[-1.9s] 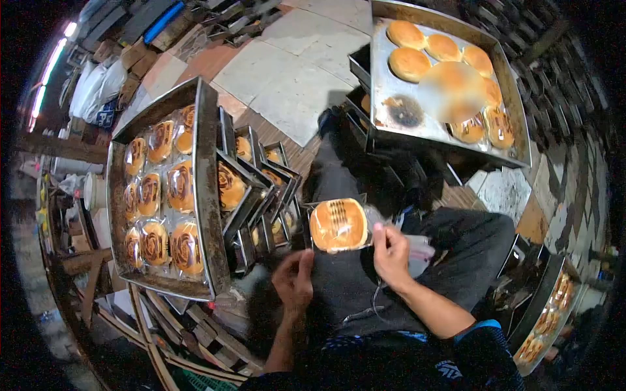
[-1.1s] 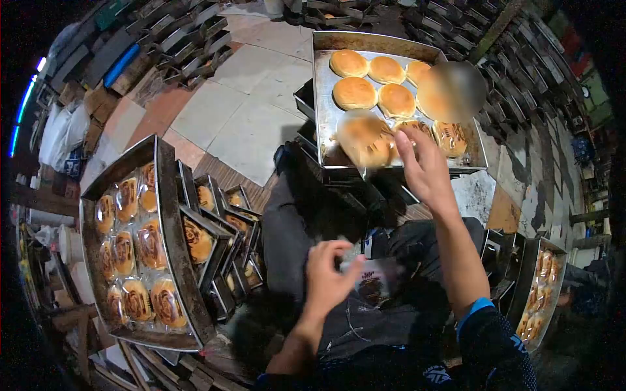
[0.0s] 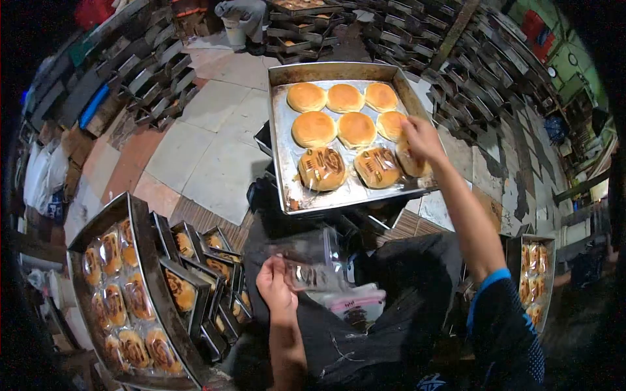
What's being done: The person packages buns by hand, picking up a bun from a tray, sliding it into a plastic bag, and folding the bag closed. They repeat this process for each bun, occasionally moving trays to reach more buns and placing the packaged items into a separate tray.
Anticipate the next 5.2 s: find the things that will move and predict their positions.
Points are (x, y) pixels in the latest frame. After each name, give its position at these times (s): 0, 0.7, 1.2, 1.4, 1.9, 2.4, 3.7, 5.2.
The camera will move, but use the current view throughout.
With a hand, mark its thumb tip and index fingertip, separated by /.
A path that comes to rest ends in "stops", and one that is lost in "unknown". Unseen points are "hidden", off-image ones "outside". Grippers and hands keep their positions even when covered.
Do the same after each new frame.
round golden bun: (393, 126) (408, 178) (359, 319) (354, 299) (309, 290) (347, 323) (280, 315) (399, 122)
clear printed plastic bag: (308, 262) (312, 245) (317, 278) (321, 258) (300, 284) (336, 309) (279, 311) (399, 122)
left hand: (276, 259)/(280, 258) (278, 251)/(283, 248) (304, 340)/(327, 269) (378, 336)/(357, 282) (286, 304)/(311, 277) (309, 322)/(303, 298) (248, 327)/(251, 326) (270, 264)/(271, 264)
right hand: (403, 119)/(407, 122) (443, 185)/(424, 169) (383, 352)/(378, 340) (376, 354)/(363, 340) outside/(368, 387) (363, 318)/(366, 311) (298, 329)/(281, 309) (371, 201)/(370, 198)

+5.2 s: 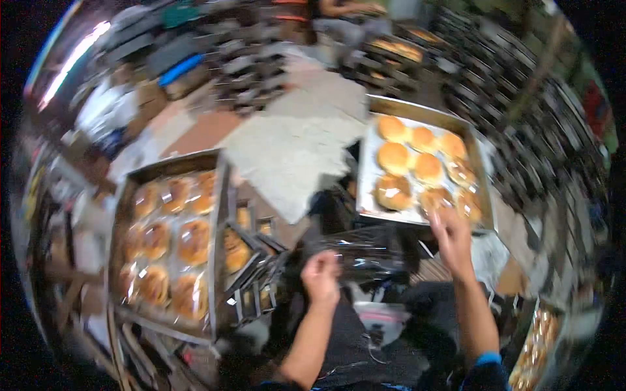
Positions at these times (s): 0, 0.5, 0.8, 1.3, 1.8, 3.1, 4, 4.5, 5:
round golden bun: (427, 168) (431, 169) (432, 171) (444, 215) (414, 292) (369, 318) (368, 266) (323, 265) (368, 318)
clear printed plastic bag: (360, 256) (349, 274) (359, 269) (353, 259) (349, 284) (300, 271) (362, 268) (319, 270) (365, 314)
left hand: (331, 253)/(331, 254) (318, 246)/(318, 249) (329, 248)/(329, 252) (331, 250)/(334, 252) (331, 275)/(336, 281) (365, 357)/(367, 276) (362, 272)/(374, 253) (309, 267)/(342, 251) (356, 308)/(353, 303)
right hand: (433, 219)/(432, 218) (439, 147)/(438, 157) (438, 148)/(436, 155) (478, 212)/(462, 211) (443, 294)/(430, 284) (407, 353)/(401, 345) (377, 351)/(372, 340) (431, 388)/(421, 390) (409, 303)/(404, 302)

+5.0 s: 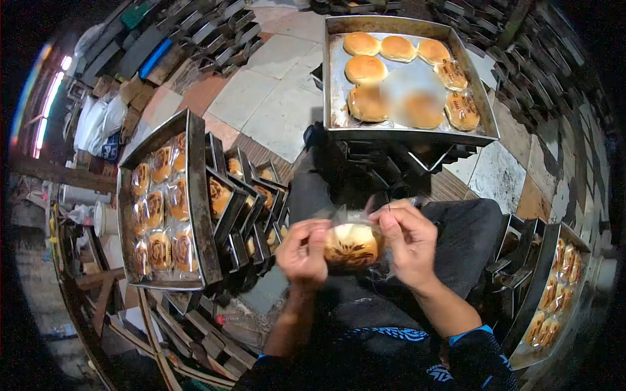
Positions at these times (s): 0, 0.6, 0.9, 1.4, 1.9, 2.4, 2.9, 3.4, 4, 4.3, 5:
round golden bun: (352, 244) (320, 212) (328, 235) (323, 215) (414, 72) stops
round golden bun: (366, 69) (366, 69) (366, 69) (366, 69) (366, 69) (366, 69) (366, 69) (368, 67) (385, 204) (350, 222) (330, 223)
clear printed plastic bag: (352, 240) (320, 212) (328, 235) (323, 215) (414, 72) stops
clear printed plastic bag: hidden hidden hidden hidden hidden (390, 245) (331, 150) (311, 160) (354, 205) (308, 187) (329, 249)
left hand: (322, 231)/(320, 225) (298, 205)/(296, 206) (291, 257)/(292, 258) (261, 212)/(271, 211) (371, 242)/(374, 227) (384, 237)/(379, 229) (297, 161)/(298, 162) (290, 168)/(291, 164) (313, 193)/(309, 187) (260, 226)/(332, 160) (311, 251)/(306, 172)
right hand: (379, 220)/(374, 219) (308, 194)/(318, 194) (355, 227)/(355, 240) (325, 223)/(323, 193) (411, 154)/(408, 152) (403, 240)/(402, 235) (383, 97)/(385, 103) (357, 59)/(366, 58) (409, 225)/(395, 192) (383, 261)/(366, 243) (363, 279)/(331, 263)

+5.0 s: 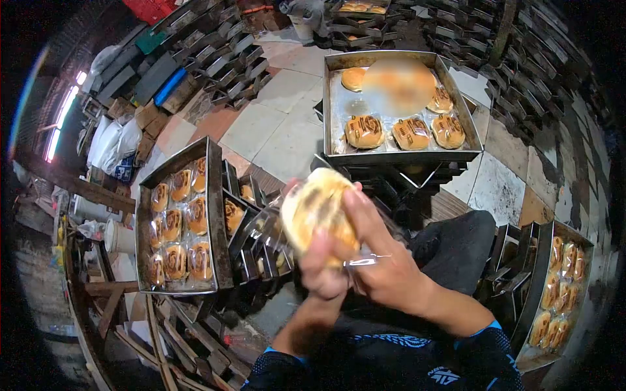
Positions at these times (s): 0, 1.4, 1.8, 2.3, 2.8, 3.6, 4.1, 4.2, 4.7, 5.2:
round golden bun: (321, 215) (316, 229) (315, 216) (311, 250) (365, 101) stops
round golden bun: (420, 78) (420, 78) (420, 78) (420, 78) (420, 78) (420, 78) (422, 81) (430, 82) (425, 129) (375, 207)
clear printed plastic bag: (315, 220) (318, 232) (318, 215) (313, 251) (366, 101) stops
clear printed plastic bag: hidden hidden hidden hidden hidden (394, 215) (335, 194) (334, 200) (336, 182) (327, 190)
left hand: (307, 234)/(305, 182) (288, 237)/(287, 232) (278, 214)/(280, 217) (279, 244)/(283, 249) (355, 224)/(348, 219) (359, 207)/(361, 205) (304, 185)/(305, 187) (300, 187)/(303, 190) (309, 181)/(313, 185) (287, 194)/(304, 181)
right hand: (351, 265)/(321, 244) (341, 221)/(341, 218) (332, 179)/(337, 190) (320, 248)/(316, 230) (376, 99)/(382, 103) (429, 193)/(428, 191) (412, 68)/(426, 72) (419, 60)/(434, 67) (444, 115)/(437, 113) (387, 236)/(393, 199)

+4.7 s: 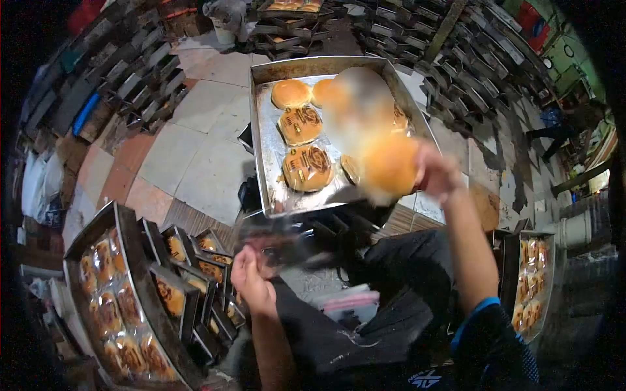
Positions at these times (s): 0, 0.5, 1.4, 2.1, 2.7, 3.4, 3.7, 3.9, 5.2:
round golden bun: (391, 166) (351, 294) (305, 369) (282, 296) (255, 289) (284, 317) (271, 305) (265, 280) (373, 84)
clear printed plastic bag: (284, 242) (271, 262) (218, 316) (284, 283) (258, 290) (285, 319) (271, 307) (264, 279) hidden
left hand: (250, 248)/(256, 250) (242, 315)/(253, 275) outside/(262, 362) (277, 365)/(275, 304) (223, 321)/(259, 292) (258, 355)/(256, 351) (245, 330)/(244, 328) (220, 296)/(225, 299) (338, 292)/(330, 285)
right hand: (423, 154)/(410, 147) (378, 332)/(384, 298) outside (328, 376)/(298, 367) outside/(370, 390) (320, 328)/(319, 323) (293, 307)/(293, 302) (266, 252)/(275, 260) (399, 119)/(398, 123)

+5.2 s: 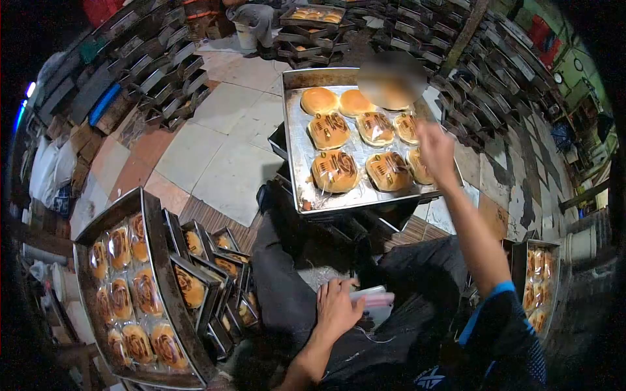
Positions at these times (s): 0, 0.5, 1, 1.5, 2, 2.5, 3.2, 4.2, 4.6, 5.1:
round golden bun: (357, 103) (357, 103) (357, 103) (363, 103) (368, 99) (367, 271) (304, 290) (328, 333) (293, 296) (320, 319)
clear printed plastic bag: hidden (371, 304) (351, 263) (309, 262) (307, 250) (338, 265) (311, 299) (330, 336) (292, 298) (320, 322)
left hand: (359, 289)/(352, 283) (377, 302)/(368, 298) (313, 255)/(313, 255) (265, 248)/(271, 248) (268, 249)/(272, 244) (313, 262)/(314, 260) (267, 307)/(292, 272) (297, 348)/(290, 344) (281, 309)/(279, 307) (276, 358)/(277, 356)
right hand: (422, 130)/(420, 134) (384, 295)/(385, 290) (398, 264)/(398, 257) (358, 80)/(365, 89) (386, 87)/(386, 95) (387, 273)/(369, 260) (382, 370)/(373, 367) (364, 313)/(367, 306) (307, 291)/(310, 289) (345, 303)/(350, 312)

